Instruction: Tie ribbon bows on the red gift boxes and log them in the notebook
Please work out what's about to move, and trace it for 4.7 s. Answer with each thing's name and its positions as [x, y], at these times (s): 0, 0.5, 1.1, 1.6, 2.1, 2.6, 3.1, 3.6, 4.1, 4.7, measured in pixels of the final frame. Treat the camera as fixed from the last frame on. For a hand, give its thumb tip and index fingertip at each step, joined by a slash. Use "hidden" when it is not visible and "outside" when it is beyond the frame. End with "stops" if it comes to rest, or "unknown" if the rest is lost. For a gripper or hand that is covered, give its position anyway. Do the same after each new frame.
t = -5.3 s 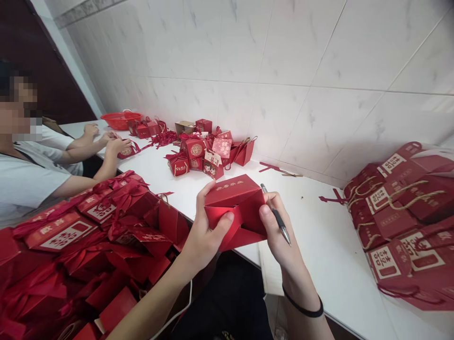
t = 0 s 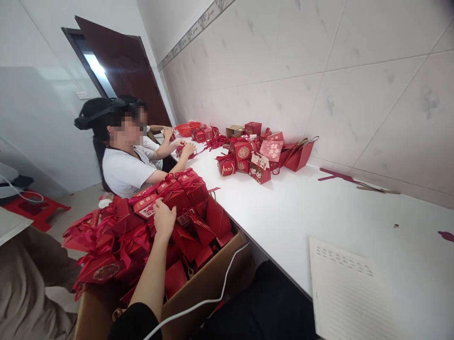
black and clear pen: hidden hidden outside outside outside outside [433, 258] [380, 251] [382, 254] [387, 255]
lined notebook: [348, 293] [348, 293] [348, 293] [353, 294] [349, 293] [352, 285] [361, 274] [356, 275] stops
left hand: [175, 206]/[163, 198] [177, 204]/[166, 196] [227, 220]/[222, 203] [324, 265]/[328, 264] [345, 243]/[351, 242] [337, 244]/[356, 254] [345, 241]/[358, 245] stops

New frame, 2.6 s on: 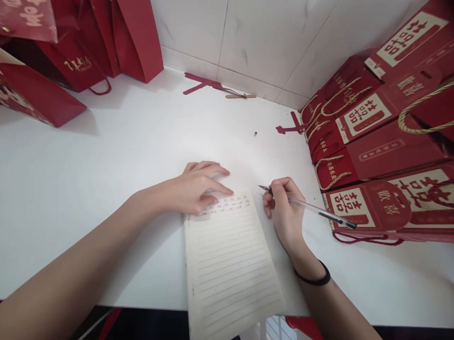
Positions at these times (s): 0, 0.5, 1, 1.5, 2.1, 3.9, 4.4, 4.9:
black and clear pen: [309, 207] [316, 218] [248, 196] [250, 197] [254, 197] [262, 195] stops
lined notebook: [228, 263] [230, 249] [226, 311] stops
red gift box with cartoon couple: [34, 94] [34, 94] [34, 94] [34, 94] [34, 94] outside [18, 102] [22, 190]
left hand: [212, 197]/[229, 196] [218, 188]/[230, 184] [219, 188]/[227, 184] [220, 188]/[227, 184] [221, 189]/[227, 185] outside outside unknown
right hand: [274, 180]/[274, 193] [239, 198]/[265, 221] [211, 193]/[225, 208] [214, 195]/[228, 208] [218, 191]/[233, 206] unknown

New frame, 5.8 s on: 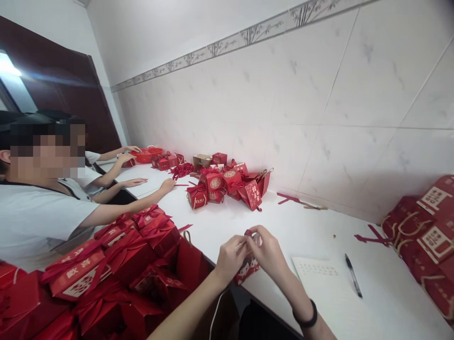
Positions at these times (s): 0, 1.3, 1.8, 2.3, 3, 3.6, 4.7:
red gift box with cartoon couple: [248, 263] [262, 261] [260, 258] [261, 255] [261, 255] [256, 271] [264, 290]
left hand: [246, 244]/[249, 244] [261, 241]/[258, 238] [259, 240]/[267, 238] [258, 243]/[267, 237] [258, 244]/[267, 239] [262, 249]/[257, 227] [254, 259]/[254, 250]
right hand: [248, 236]/[246, 236] [266, 237]/[265, 230] [269, 247]/[264, 240] [267, 244]/[265, 239] [268, 245]/[265, 243] [265, 248]/[268, 246] [264, 251]/[262, 248]

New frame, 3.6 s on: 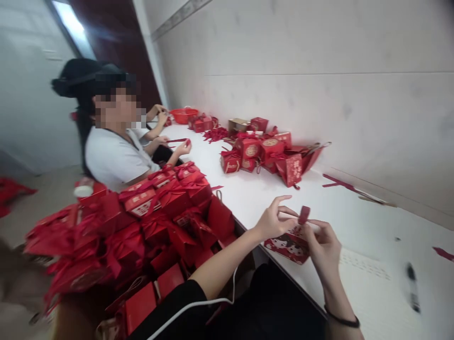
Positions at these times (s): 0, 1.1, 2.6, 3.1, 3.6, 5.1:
black and clear pen: [413, 287] [413, 287] [408, 279] [402, 262] [352, 239] hidden
red gift box with cartoon couple: [289, 242] [292, 260] [257, 226] [260, 225] [263, 225] [141, 265]
left hand: [298, 224]/[296, 201] [290, 230]/[291, 222] [242, 206]/[247, 222] unknown
right hand: [303, 224]/[304, 223] [305, 226]/[302, 223] [409, 288]/[410, 287] [407, 276]/[404, 261] [314, 243]/[305, 242] unknown

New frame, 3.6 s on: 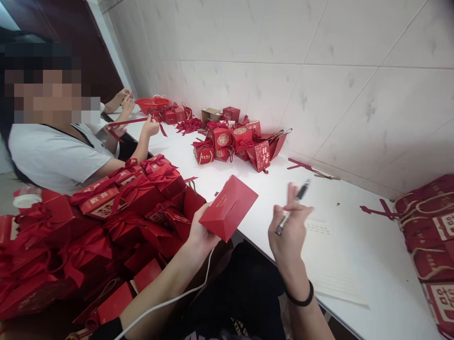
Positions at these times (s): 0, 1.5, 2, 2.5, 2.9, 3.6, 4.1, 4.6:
black and clear pen: [293, 207] hidden [350, 257] [373, 274] [335, 233] [331, 238] [332, 238] [337, 239]
red gift box with cartoon couple: [228, 208] [103, 266] [138, 266] hidden hidden hidden hidden hidden
left hand: [217, 202]/[220, 204] [79, 274]/[73, 268] [135, 250]/[128, 248] [217, 225]/[217, 222] [305, 212]/[305, 215] [306, 218]/[301, 217] stops

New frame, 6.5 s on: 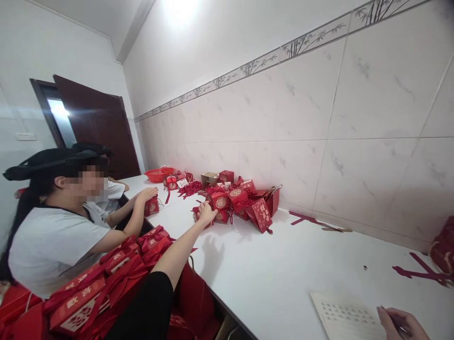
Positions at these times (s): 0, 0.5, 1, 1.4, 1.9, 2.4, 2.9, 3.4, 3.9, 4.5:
black and clear pen: hidden hidden hidden [393, 331] outside outside [301, 326] [375, 334] outside outside
red gift box with gold emblem and ribbon bow: [220, 201] [220, 201] [220, 200] [217, 199] [244, 274] [249, 275] [249, 279] [246, 259] [257, 277] [262, 285]
left hand: [216, 213]/[211, 204] [220, 202]/[208, 190] [220, 201]/[212, 188] [218, 210]/[214, 188] [227, 275]/[238, 245] [248, 280]/[238, 248] [244, 273]/[241, 249] [233, 248]/[229, 239] [247, 266]/[246, 247] [255, 278]/[259, 268]

